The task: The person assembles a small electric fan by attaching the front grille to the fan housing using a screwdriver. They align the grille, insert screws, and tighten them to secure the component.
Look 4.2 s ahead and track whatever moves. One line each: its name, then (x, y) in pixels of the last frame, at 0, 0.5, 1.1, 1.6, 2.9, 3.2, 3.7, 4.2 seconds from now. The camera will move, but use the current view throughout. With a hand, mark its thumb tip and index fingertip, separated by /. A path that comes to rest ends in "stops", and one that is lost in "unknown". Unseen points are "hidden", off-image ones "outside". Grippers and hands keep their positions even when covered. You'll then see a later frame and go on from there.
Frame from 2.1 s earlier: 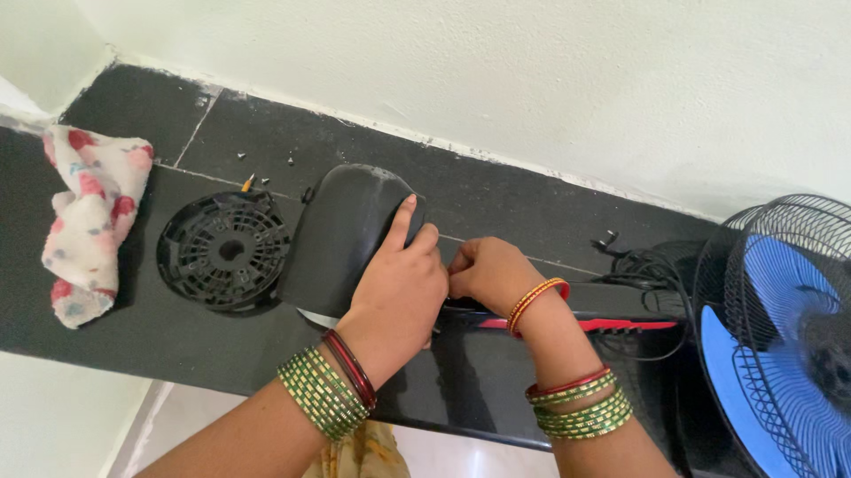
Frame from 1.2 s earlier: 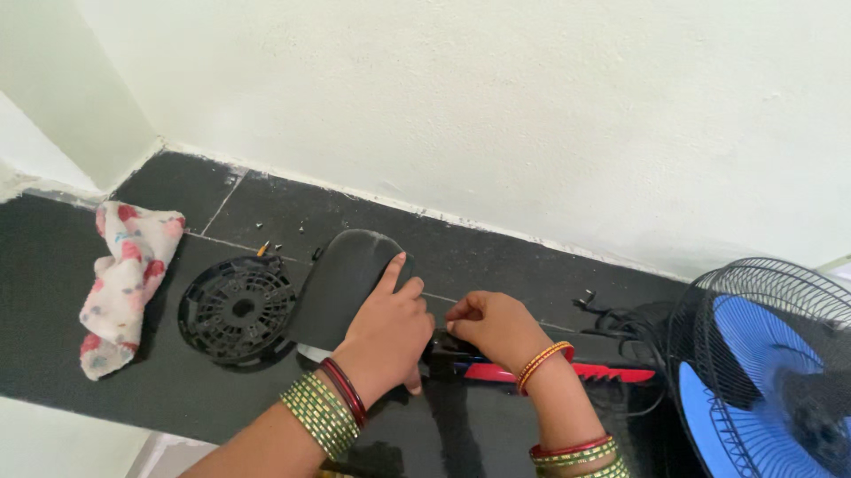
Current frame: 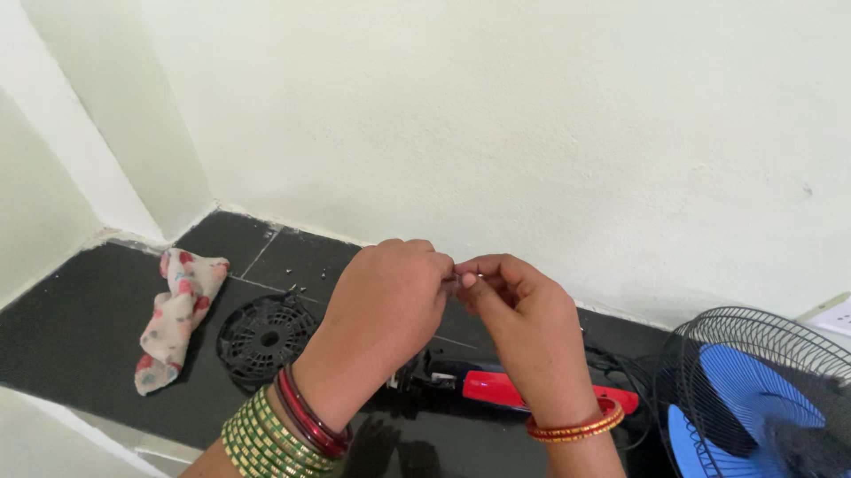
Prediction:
small metal screw: (468, 275) (337, 225) (180, 191) hidden (280, 232) (283, 232) hidden hidden
left hand: (447, 281)/(435, 289) (325, 223)/(315, 234) (164, 189)/(153, 198) (132, 210)/(116, 218) (281, 270)/(269, 270) (281, 278)/(274, 275) (276, 261)/(269, 257) (252, 217)/(242, 221)
right hand: (472, 278)/(460, 273) (351, 229)/(348, 228) (184, 195)/(195, 194) (163, 229)/(182, 235) (282, 228)/(294, 233) (283, 229)/(294, 233) (277, 229)/(284, 231) (261, 224)/(272, 213)

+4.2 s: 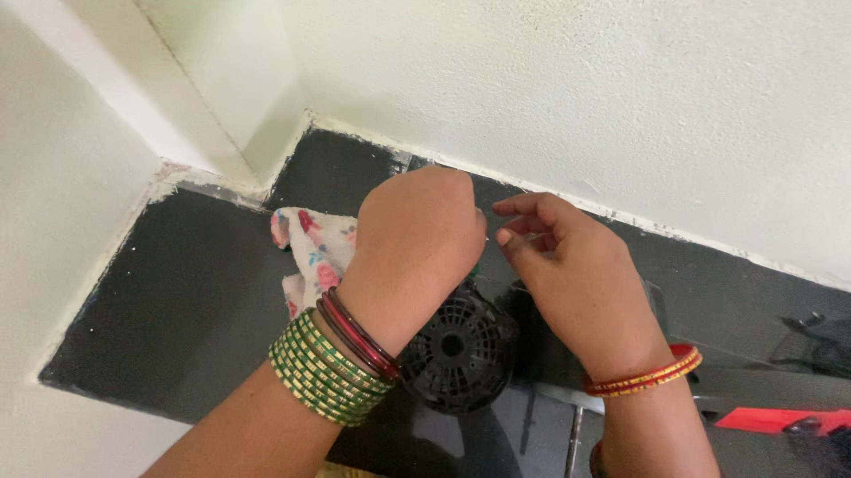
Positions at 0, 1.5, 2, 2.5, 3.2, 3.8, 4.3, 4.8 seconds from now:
green and orange screwdriver: hidden outside outside outside outside (802, 360) (769, 366) (764, 359)
black and red fan body with motor housing: (565, 343) (565, 343) (565, 343) (565, 343) (656, 379) (606, 340) stops
small metal screw: hidden hidden hidden hidden outside (779, 400) hidden hidden

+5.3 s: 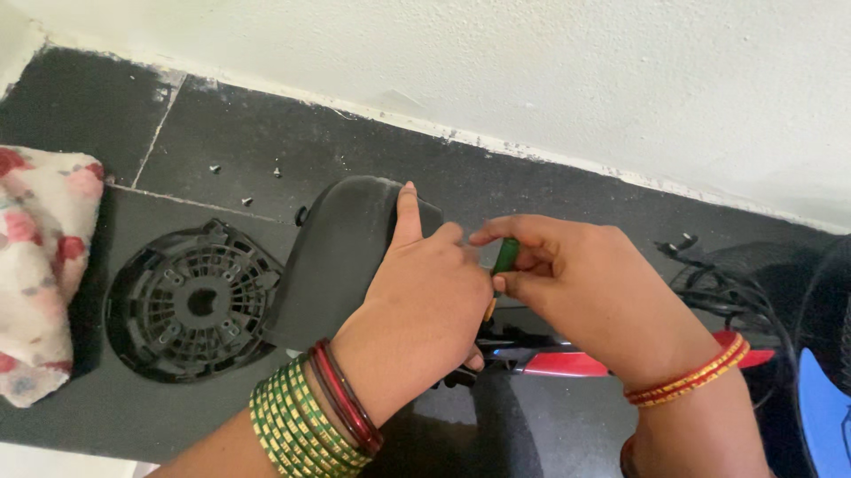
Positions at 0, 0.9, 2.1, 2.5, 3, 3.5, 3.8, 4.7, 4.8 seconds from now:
left hand: (466, 366)/(456, 317) (462, 358)/(457, 299) (467, 353)/(454, 296) (470, 356)/(453, 295) (466, 355)/(446, 306) (461, 352)/(437, 305) stops
right hand: (500, 283)/(487, 243) (486, 257)/(544, 270) (478, 266)/(506, 256) (490, 263)/(500, 252) (499, 247)/(506, 242) (477, 232)/(525, 238) (506, 228)/(493, 211) (485, 237)/(500, 232) (491, 234)/(487, 220)

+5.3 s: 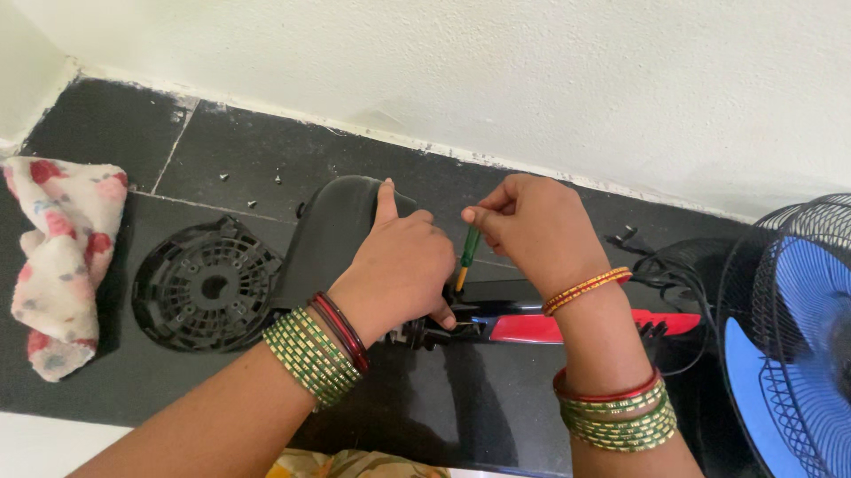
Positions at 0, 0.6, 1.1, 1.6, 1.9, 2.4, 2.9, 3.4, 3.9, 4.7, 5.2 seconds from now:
right hand: (466, 216)/(488, 222) (473, 215)/(473, 215) (482, 219)/(473, 210) (465, 221)/(500, 229) (458, 221)/(490, 223) (466, 221)/(466, 210) (459, 226)/(490, 222) (462, 220)/(478, 205) (446, 227)/(457, 216) stops

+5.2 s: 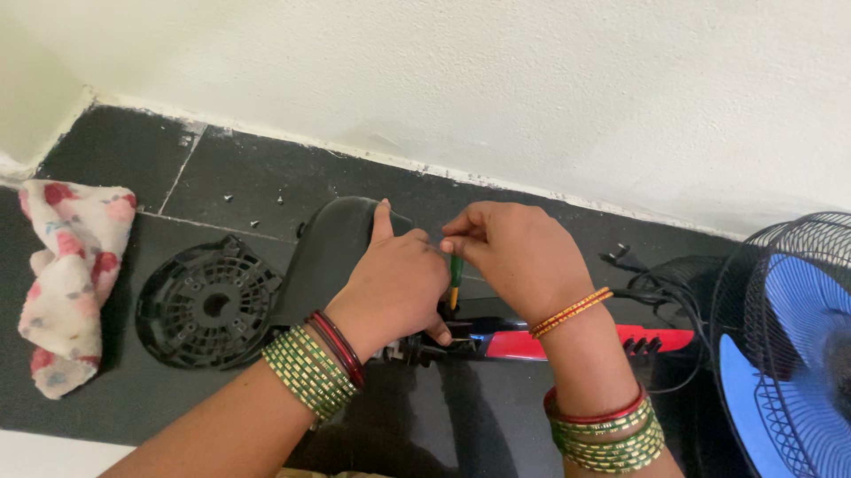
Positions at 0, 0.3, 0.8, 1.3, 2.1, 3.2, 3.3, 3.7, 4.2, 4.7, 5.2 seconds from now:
right hand: (447, 244)/(458, 237) (446, 245)/(487, 242) (441, 241)/(442, 238) (465, 252)/(460, 231) (466, 239)/(466, 225) (470, 237)/(499, 240) (464, 237)/(492, 239) (445, 255)/(433, 239) (445, 253)/(469, 252) (456, 257)/(445, 222) (455, 251)/(458, 244)

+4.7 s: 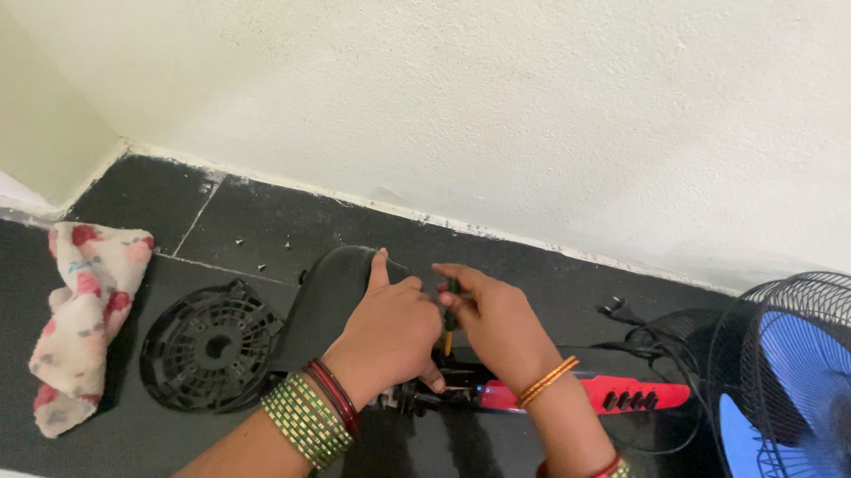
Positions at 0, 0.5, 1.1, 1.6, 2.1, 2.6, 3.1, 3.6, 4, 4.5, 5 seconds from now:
right hand: (447, 297)/(438, 264) (447, 291)/(451, 285) (454, 295)/(439, 270) (439, 292)/(454, 288) (455, 279)/(480, 261) (444, 288)/(432, 280) (454, 288)/(474, 289) (450, 300)/(434, 279) (438, 295)/(429, 288) (445, 294)/(476, 297) (461, 291)/(448, 274)

